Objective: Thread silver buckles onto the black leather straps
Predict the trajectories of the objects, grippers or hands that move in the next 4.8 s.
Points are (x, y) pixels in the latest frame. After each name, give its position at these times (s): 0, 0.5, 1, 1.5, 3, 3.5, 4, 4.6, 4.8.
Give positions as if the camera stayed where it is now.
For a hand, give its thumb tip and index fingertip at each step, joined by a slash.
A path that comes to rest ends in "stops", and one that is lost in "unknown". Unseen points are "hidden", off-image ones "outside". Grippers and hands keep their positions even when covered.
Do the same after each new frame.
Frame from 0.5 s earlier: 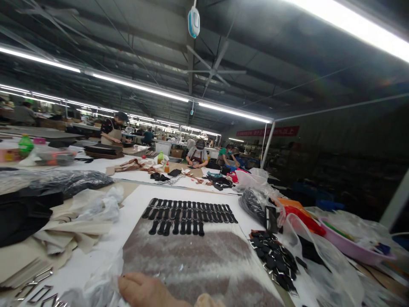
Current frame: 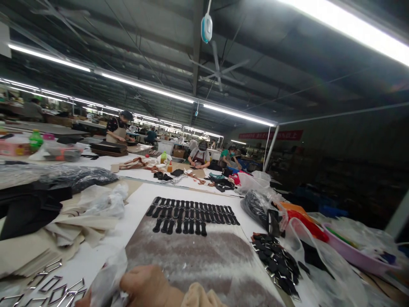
crumpled white plastic wrap: (109, 280) (99, 295) (137, 279) hidden (108, 208) stops
black leather strap: (204, 229) (204, 229) (204, 229) (204, 229) hidden (204, 226) (223, 273) outside outside
right hand: outside/(126, 299) outside/(111, 265) outside/(117, 290) unknown

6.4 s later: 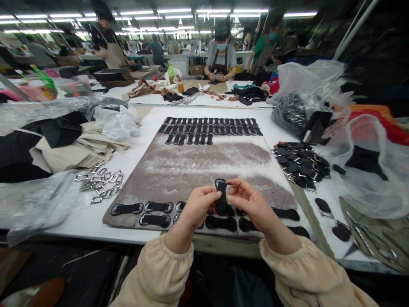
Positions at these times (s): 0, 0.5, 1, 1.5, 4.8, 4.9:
black leather strap: (221, 196) (222, 195) (229, 195) (239, 184) hidden (221, 198)
left hand: (226, 193)/(220, 199) (224, 190)/(222, 197) (222, 190)/(220, 180) (219, 189)/(218, 179) (98, 193)/(94, 197) (99, 190)/(94, 196)
right hand: (228, 198)/(227, 185) (230, 199)/(226, 182) (238, 199)/(228, 197) (240, 188)/(240, 187) unknown

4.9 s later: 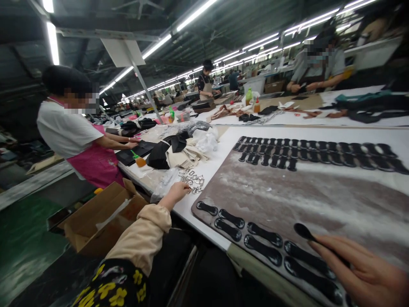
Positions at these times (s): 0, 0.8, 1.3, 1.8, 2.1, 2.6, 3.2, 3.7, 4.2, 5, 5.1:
black leather strap: (316, 241) (325, 234) (314, 233) (321, 233) (342, 247) (353, 267) (340, 250) (362, 255) (373, 262) (342, 247) (342, 247)
silver rectangular buckle: (190, 188) (311, 227) (305, 227) (330, 238) (343, 253) (354, 270) (335, 264) (357, 270) (355, 271) (351, 272) (351, 273)
left hand: (193, 186)/(190, 189) (320, 232)/(317, 218) (306, 229)/(308, 222) (335, 248)/(327, 233) (345, 257)/(338, 240) (357, 284)/(344, 253) (339, 260)/(335, 238) (352, 268)/(321, 221) (371, 283)/(357, 260) (351, 260)/(342, 253) (350, 259)/(341, 253)
right hand: (316, 252)/(308, 239) (343, 248)/(324, 243) (327, 244)/(318, 252) (345, 252)/(331, 254) (349, 261)/(350, 236) (365, 289)/(359, 224) (322, 269)/(367, 215) (356, 264)/(390, 219) (367, 258)/(382, 219) (351, 256)/(338, 237) (351, 255)/(338, 238)

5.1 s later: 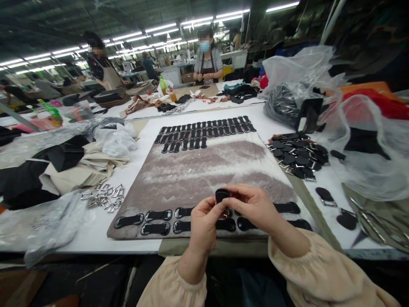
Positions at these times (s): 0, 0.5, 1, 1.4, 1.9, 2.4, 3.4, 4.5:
left hand: (226, 203)/(224, 200) (225, 202)/(223, 198) (226, 203)/(224, 201) (228, 204)/(220, 193) (221, 201)/(218, 194) (217, 198)/(214, 193) (216, 198)/(213, 191) (214, 198)/(213, 199)
right hand: (225, 199)/(220, 191) (224, 198)/(219, 195) (225, 197)/(221, 191) (227, 195)/(222, 194) (226, 194)/(222, 188) (224, 198)/(221, 191) (224, 203)/(216, 194) (223, 201)/(219, 201)

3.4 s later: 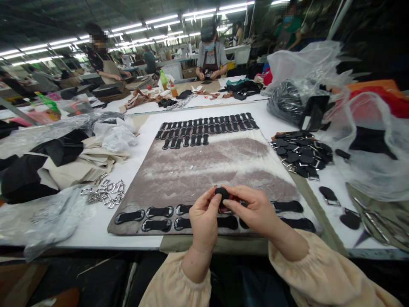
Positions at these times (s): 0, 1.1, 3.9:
left hand: (219, 196)/(216, 188) (217, 196)/(216, 197) (220, 196)/(219, 188)

